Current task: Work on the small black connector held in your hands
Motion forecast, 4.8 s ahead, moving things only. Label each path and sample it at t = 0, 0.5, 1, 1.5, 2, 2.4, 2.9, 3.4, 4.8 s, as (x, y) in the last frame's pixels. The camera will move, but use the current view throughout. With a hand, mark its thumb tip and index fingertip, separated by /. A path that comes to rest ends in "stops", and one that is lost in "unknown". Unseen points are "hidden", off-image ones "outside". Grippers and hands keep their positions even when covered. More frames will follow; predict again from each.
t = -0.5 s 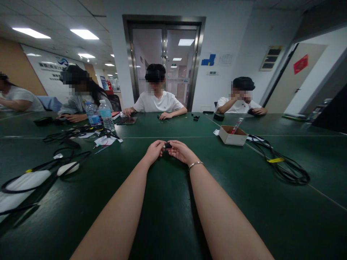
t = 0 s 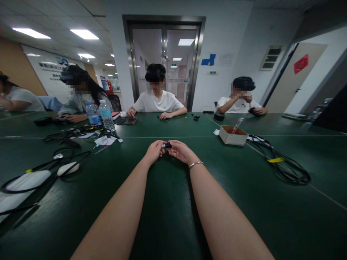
small black connector with metal tip: (168, 146) (168, 146) (168, 146) (169, 145) (168, 145) (168, 145) (168, 145) (168, 146) (131, 172)
left hand: (163, 142)/(167, 144) (163, 143)/(165, 145) (164, 139)/(165, 149) (164, 144)/(164, 143) (162, 140)/(165, 143) (163, 140)/(165, 144) (164, 143)/(165, 143) (163, 144)/(165, 143) (134, 175)/(135, 174)
right hand: (170, 143)/(169, 142) (170, 143)/(170, 142) (170, 143)/(169, 142) (170, 142)/(170, 142) (171, 143)/(170, 142) (170, 143)/(170, 142) (170, 143)/(170, 142) (170, 143)/(170, 142) (222, 168)/(215, 160)

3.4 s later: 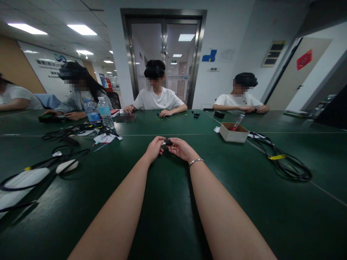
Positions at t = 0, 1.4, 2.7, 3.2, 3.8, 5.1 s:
small black connector with metal tip: (168, 143) (131, 170) (184, 152) (172, 147) stops
left hand: (163, 141)/(165, 140) (133, 172)/(134, 172) unknown
right hand: (170, 140)/(170, 139) (223, 165)/(216, 157) (181, 157)/(180, 152) (169, 151)/(168, 147) (168, 147)/(168, 144) (174, 145)/(174, 141)

